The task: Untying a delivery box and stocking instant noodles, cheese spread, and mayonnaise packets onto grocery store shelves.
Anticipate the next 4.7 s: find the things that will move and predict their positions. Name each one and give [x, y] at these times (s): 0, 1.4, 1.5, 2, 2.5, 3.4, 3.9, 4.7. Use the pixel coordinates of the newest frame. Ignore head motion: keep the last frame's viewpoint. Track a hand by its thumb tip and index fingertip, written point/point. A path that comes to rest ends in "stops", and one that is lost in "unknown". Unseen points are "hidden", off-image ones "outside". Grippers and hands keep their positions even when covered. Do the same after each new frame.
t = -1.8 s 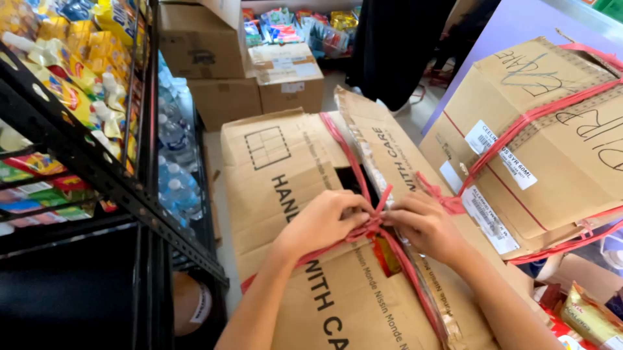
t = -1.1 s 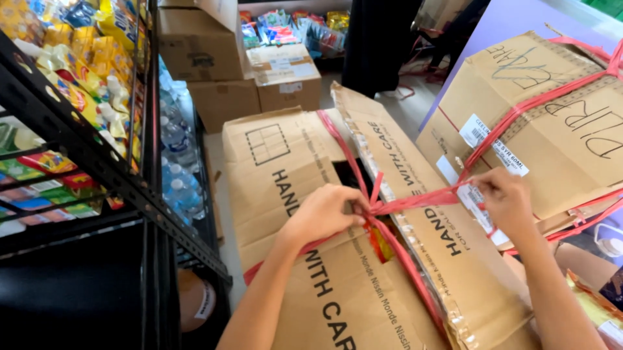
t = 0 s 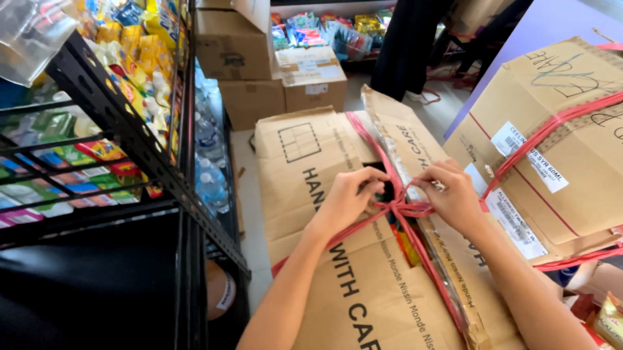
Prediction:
red plastic twine: [397, 206] [413, 193] [411, 189] [423, 173] [423, 177] [419, 176] [412, 179] [406, 177]
left hand: [380, 186]/[386, 179] [389, 197]/[393, 191] [387, 180]/[391, 174] [398, 190]/[400, 185] [387, 178]/[390, 163] [403, 194]/[399, 192] [393, 182]/[378, 144] [391, 182]/[390, 167]
right hand: [416, 185]/[419, 181] [441, 171]/[437, 164] [425, 177]/[422, 148] [456, 136]/[451, 130] [425, 180]/[418, 176] [471, 114]/[465, 109] [424, 157]/[418, 153] [420, 152]/[415, 146]

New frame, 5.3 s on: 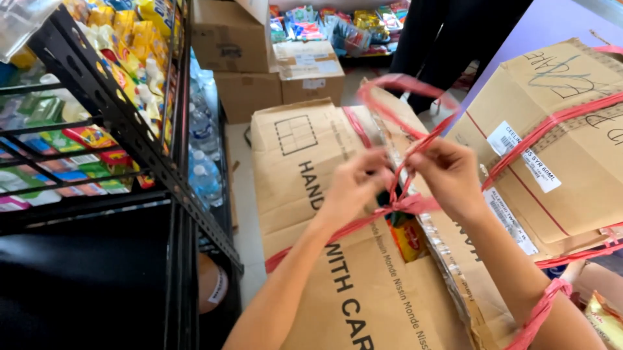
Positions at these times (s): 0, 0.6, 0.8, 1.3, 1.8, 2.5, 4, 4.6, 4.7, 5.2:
cardboard delivery box printed HANDLE WITH CARE: [385, 233] [385, 233] [385, 233] [385, 233] [385, 233] [385, 233] [385, 233] [389, 237] [392, 241] [398, 275]
red plastic twine: [404, 185] [397, 179] [411, 189] [393, 170] [415, 201] [403, 200] [416, 134] [418, 128] stops
left hand: [386, 176]/[389, 154] [373, 159]/[365, 137] [402, 204]/[399, 196] [381, 167]/[387, 166] [396, 198]/[383, 194] [392, 220]/[382, 205] [344, 147]/[340, 138] [380, 192]/[366, 200] [370, 189]/[355, 197] [272, 179]/[283, 153]
right hand: [412, 158]/[409, 155] [395, 176]/[389, 174] [461, 127]/[454, 125] [387, 195]/[382, 190] [464, 173]/[449, 161] [405, 202]/[410, 200] [456, 164]/[451, 167] [413, 201]/[397, 181] [427, 191]/[409, 169] [500, 152]/[489, 136]

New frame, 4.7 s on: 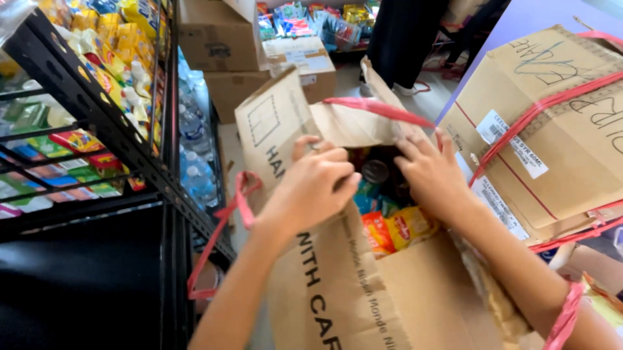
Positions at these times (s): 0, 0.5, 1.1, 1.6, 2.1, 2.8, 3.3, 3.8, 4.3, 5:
cardboard delivery box printed HANDLE WITH CARE: [380, 228] [383, 254] [382, 239] [385, 228] [396, 227] [370, 214] [370, 198] [356, 198] [362, 210] [364, 230]
red plastic twine: [380, 109] [380, 109] outside outside [586, 140] [438, 107] [448, 117] outside outside outside
left hand: [356, 178]/[343, 187] [260, 172]/[270, 146] [292, 160]/[293, 141] [205, 171]/[211, 165] [350, 175]/[347, 171] [419, 167]/[413, 149] [420, 237]/[418, 238] [443, 268]/[438, 279] outside outside
right hand: [414, 180]/[396, 158] [483, 138]/[473, 124] [475, 100]/[468, 84] [534, 130]/[522, 110] [417, 157]/[414, 155] [358, 91]/[357, 66] [349, 121]/[342, 104] [434, 258]/[406, 248] outside outside

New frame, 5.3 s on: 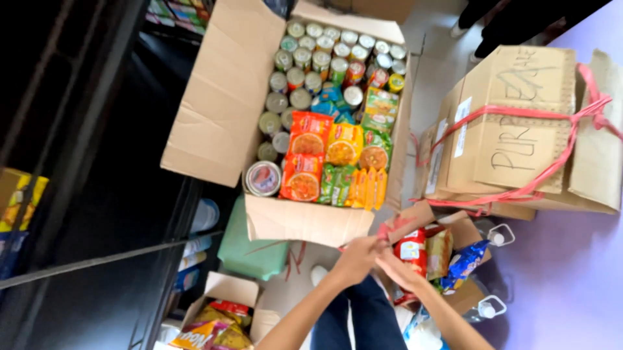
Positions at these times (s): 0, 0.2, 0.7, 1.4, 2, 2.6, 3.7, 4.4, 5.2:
red plastic twine: [386, 235] [384, 236] [450, 219] [388, 228] hidden hidden hidden hidden hidden
stack of orange pancit canton noodle packets: [310, 134] [310, 134] [310, 134] [310, 134] [310, 134] [300, 136] [361, 113] [326, 134] [348, 87]
orange instant noodle packet: [303, 178] [303, 178] [303, 178] [303, 178] [303, 178] [303, 178] [291, 175] [281, 184] [281, 184]
left hand: [382, 247]/[380, 249] [387, 249]/[383, 255] [414, 236]/[409, 234] [321, 179]/[304, 160] [300, 167]/[270, 147] [305, 164]/[302, 144] [281, 174]/[275, 165] [288, 133]/[285, 136] [343, 105]/[303, 54]
right hand: [375, 257]/[369, 250] [369, 267]/[361, 263] [482, 225]/[473, 224] [360, 187]/[356, 183] [331, 175]/[330, 164] [323, 171]/[332, 153] [374, 114]/[378, 112] [350, 114]/[348, 116] [370, 91]/[346, 67]

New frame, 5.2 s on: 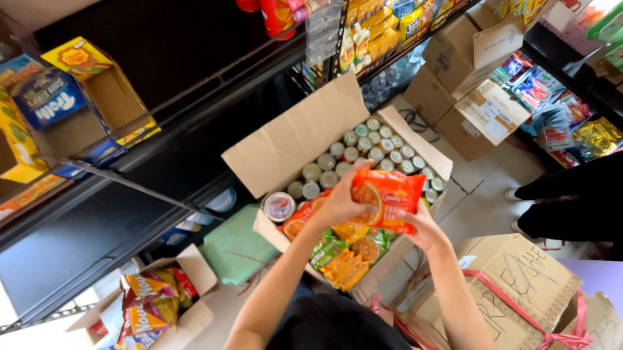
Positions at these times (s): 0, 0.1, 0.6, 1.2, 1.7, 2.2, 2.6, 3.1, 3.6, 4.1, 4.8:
stack of orange pancit canton noodle packets: [387, 199] [389, 197] [390, 179] [393, 192] [386, 185] [331, 201] [164, 258] outside outside outside outside
left hand: [374, 211]/[370, 163] [378, 210]/[370, 157] [384, 196]/[371, 163] [347, 166]/[352, 189] [305, 155]/[339, 150] [330, 236]/[316, 198] [156, 304]/[111, 248] outside outside outside outside
right hand: [399, 213]/[395, 185] [390, 216]/[393, 183] [383, 199]/[390, 175] [399, 194]/[404, 176] [414, 172]/[406, 162] [345, 193]/[349, 171] [202, 237]/[204, 215] outside outside outside outside

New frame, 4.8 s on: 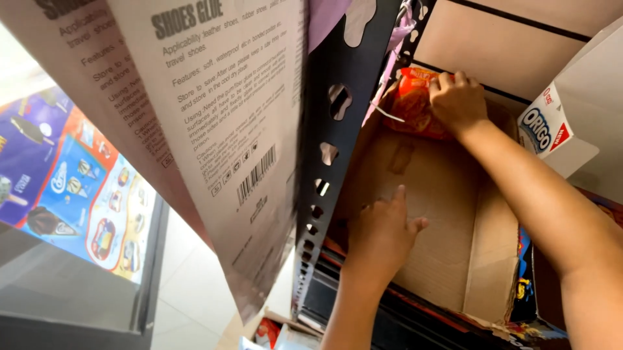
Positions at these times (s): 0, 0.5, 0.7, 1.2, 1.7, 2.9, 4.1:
stack of orange pancit canton noodle packets: [421, 103] [425, 105] [422, 105] [427, 101] [451, 106] hidden hidden
left hand: [428, 222]/[402, 196] [417, 213]/[398, 186] [417, 212]/[398, 186] [419, 209]/[402, 182] [410, 200]/[393, 182] outside outside
right hand: [436, 95]/[439, 87] [427, 139]/[411, 91] [435, 118]/[425, 79] [433, 118]/[435, 64] [501, 226]/[502, 190] outside outside

